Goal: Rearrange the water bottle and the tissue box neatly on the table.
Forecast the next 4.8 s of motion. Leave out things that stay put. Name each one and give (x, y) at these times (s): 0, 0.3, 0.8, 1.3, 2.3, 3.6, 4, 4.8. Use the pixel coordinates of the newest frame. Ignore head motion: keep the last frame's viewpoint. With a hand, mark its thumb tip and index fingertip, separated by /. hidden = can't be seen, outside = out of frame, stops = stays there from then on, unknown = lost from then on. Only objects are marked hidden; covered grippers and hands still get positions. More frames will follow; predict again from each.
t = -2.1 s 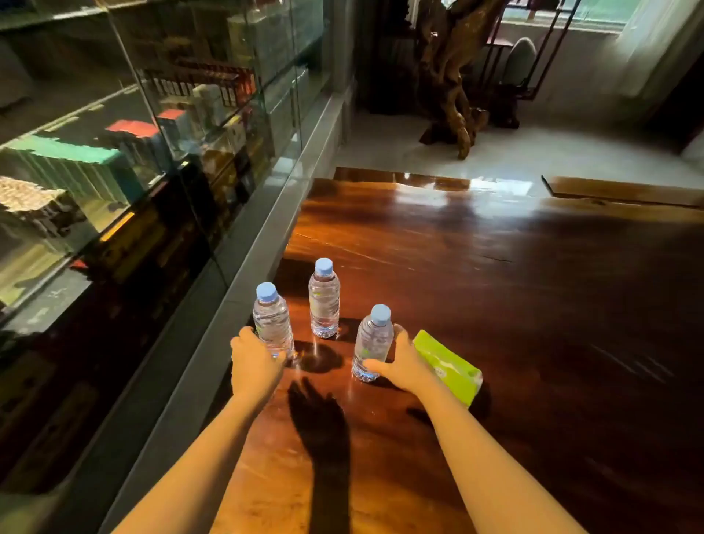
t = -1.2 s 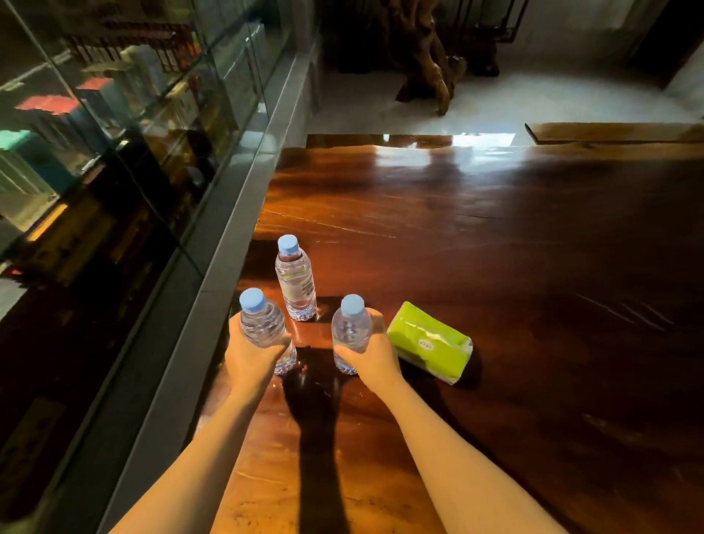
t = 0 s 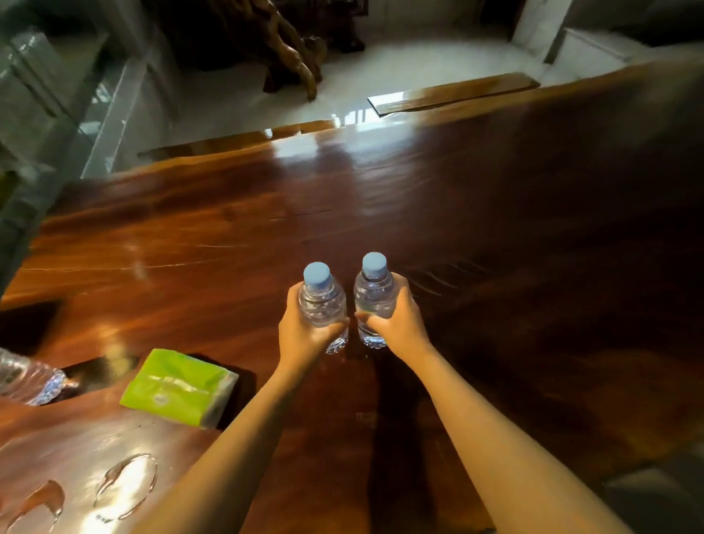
clear water bottle with blue cap: (375, 299) (398, 298) stops
clear water bottle with blue cap: (26, 378) (26, 378) (26, 378) (26, 378) outside (256, 389) (345, 378) (351, 382)
green tissue pack: (179, 388) (179, 388) (179, 388) (179, 388) (177, 384) (357, 382) (425, 379) (432, 380)
left hand: (349, 325)/(319, 285) (358, 319)/(329, 284) (355, 330)/(324, 293) (269, 386)/(268, 377) (22, 378)/outside (294, 411)/(259, 369) (374, 399)/(341, 361) (369, 406)/(341, 355)
right hand: (356, 316)/(379, 277) (380, 313)/(405, 278) (379, 317)/(404, 282) (343, 370)/(372, 360) (154, 416)/(181, 344) (338, 407)/(338, 345) (410, 401)/(396, 345) (393, 414)/(387, 342)

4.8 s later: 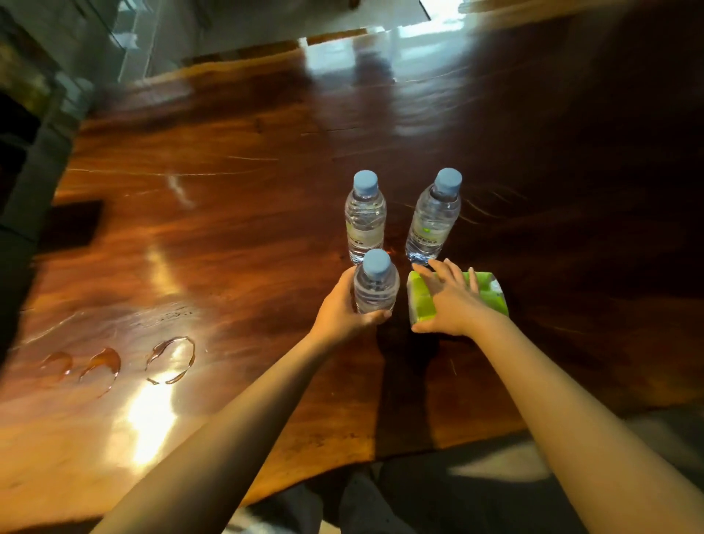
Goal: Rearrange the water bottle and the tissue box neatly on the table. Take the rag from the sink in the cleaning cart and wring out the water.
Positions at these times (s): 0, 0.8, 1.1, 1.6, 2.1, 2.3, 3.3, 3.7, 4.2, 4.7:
clear water bottle with blue cap: (375, 286) (349, 304) stops
green tissue pack: (456, 299) (480, 292) stops
left hand: (390, 315)/(367, 268) (56, 391)/(45, 341) outside outside unknown
right hand: (412, 328)/(415, 263) (97, 335)/(91, 263) outside outside unknown

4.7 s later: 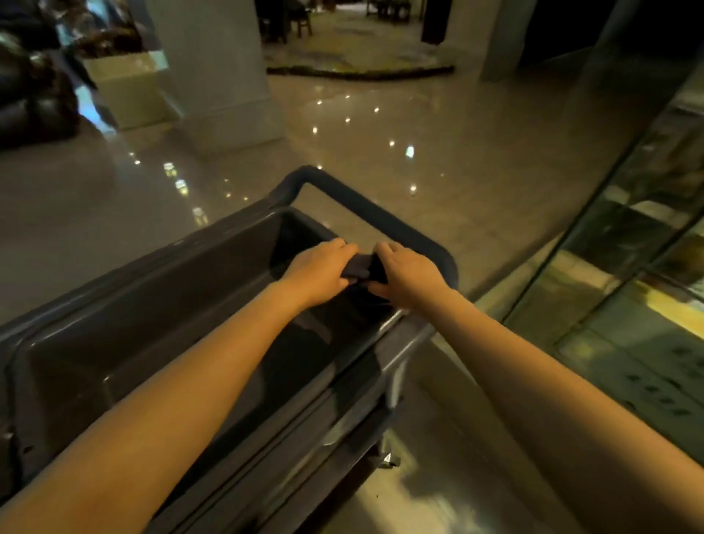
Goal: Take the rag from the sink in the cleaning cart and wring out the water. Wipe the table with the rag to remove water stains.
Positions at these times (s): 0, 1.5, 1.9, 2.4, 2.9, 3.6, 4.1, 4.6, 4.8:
dark gray rag: (364, 268) outside hidden hidden hidden outside outside outside outside
left hand: (354, 278)/(354, 254) outside unknown

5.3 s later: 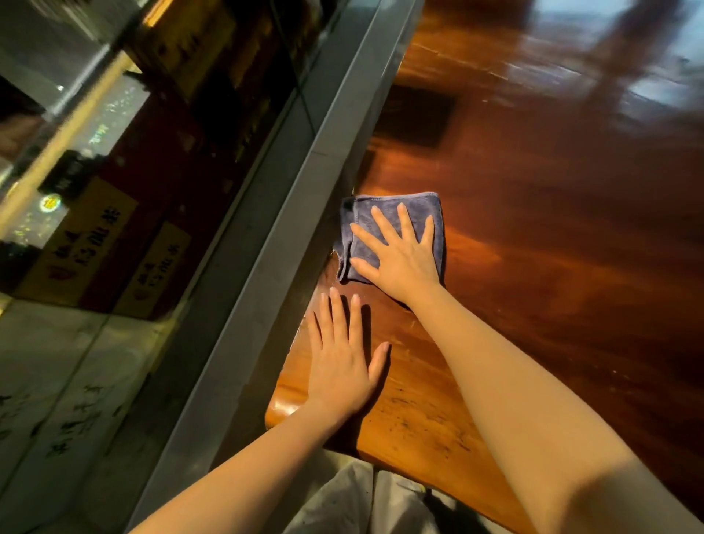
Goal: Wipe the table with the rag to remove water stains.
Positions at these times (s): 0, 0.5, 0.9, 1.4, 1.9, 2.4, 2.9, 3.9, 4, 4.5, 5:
dark gray rag: (392, 239) (488, 220) (592, 255) (554, 313) (388, 260) (454, 210) (635, 280) (402, 312) (432, 324) (579, 388) (500, 410)
left hand: (386, 339)/(355, 296) (391, 340)/(358, 299) (392, 341)/(359, 299) (389, 340)/(352, 304) (390, 337)/(343, 299) (392, 338)/(347, 299) (392, 338)/(345, 300) (389, 375)/(339, 338) stops
right hand: (354, 257)/(356, 220) (447, 224)/(463, 192) (548, 251)/(573, 221) (508, 310)/(544, 278) (351, 280)/(357, 242) (419, 213)/(430, 185) (587, 268)/(621, 247) (379, 345)/(373, 301) (407, 357)/(401, 312) (546, 414)/(556, 366) (455, 427)/(476, 379)

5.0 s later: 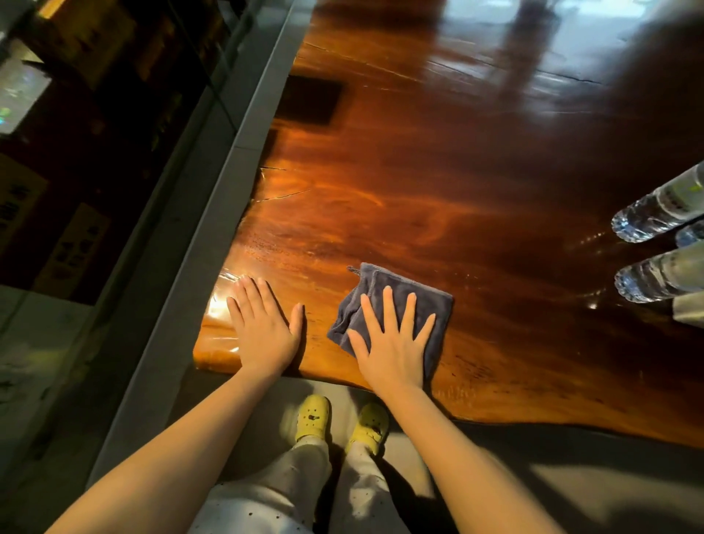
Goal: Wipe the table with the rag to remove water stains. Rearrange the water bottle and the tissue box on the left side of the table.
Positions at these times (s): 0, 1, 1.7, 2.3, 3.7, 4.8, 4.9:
clear water bottle with blue cap: (665, 206) (665, 206) (665, 206) (666, 196) (271, 157) stops
clear water bottle with blue cap: (664, 275) (664, 275) (664, 275) (653, 271) (347, 170) (330, 181) (330, 181)
dark gray rag: (394, 320) (355, 305) stops
left hand: (297, 303)/(257, 284) (434, 281)/(419, 266) outside outside (279, 149)/(255, 110) (275, 211)/(260, 196) (305, 234)/(300, 223)
right hand: (353, 331)/(369, 295) (466, 299)/(468, 293) outside (681, 266)/outside (310, 170)/(342, 130) (350, 213)/(387, 173) (374, 224)/(404, 189)

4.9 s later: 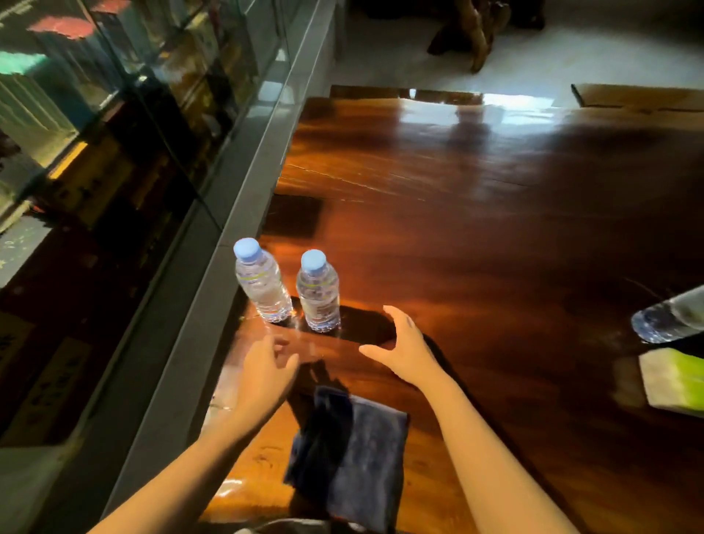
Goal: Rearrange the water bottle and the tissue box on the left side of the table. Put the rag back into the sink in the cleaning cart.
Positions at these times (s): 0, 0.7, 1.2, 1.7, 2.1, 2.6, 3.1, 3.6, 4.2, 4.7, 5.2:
clear water bottle with blue cap: (671, 317) (671, 317) (683, 299) (682, 299) (610, 287) (443, 293) (385, 292) stops
green tissue pack: (674, 381) (674, 381) (674, 381) (671, 383) (658, 371) (509, 331) (453, 315) (450, 322) stops
left hand: (294, 359)/(288, 347) (598, 353)/(575, 330) outside outside (655, 309)/(628, 268) (472, 312)/(447, 273) (405, 311)/(381, 274) (399, 320)/(374, 277) (341, 417)/(348, 380) (332, 469)/(343, 418) (329, 448)/(331, 428)
right hand: (361, 344)/(385, 304) (656, 381)/(655, 342) outside (693, 413)/(682, 350) (674, 402)/(664, 340) (516, 360)/(504, 304) (453, 340)/(443, 291) (443, 352)/(442, 290) (361, 433)/(370, 387) (349, 472)/(358, 419) (362, 455)/(355, 439)

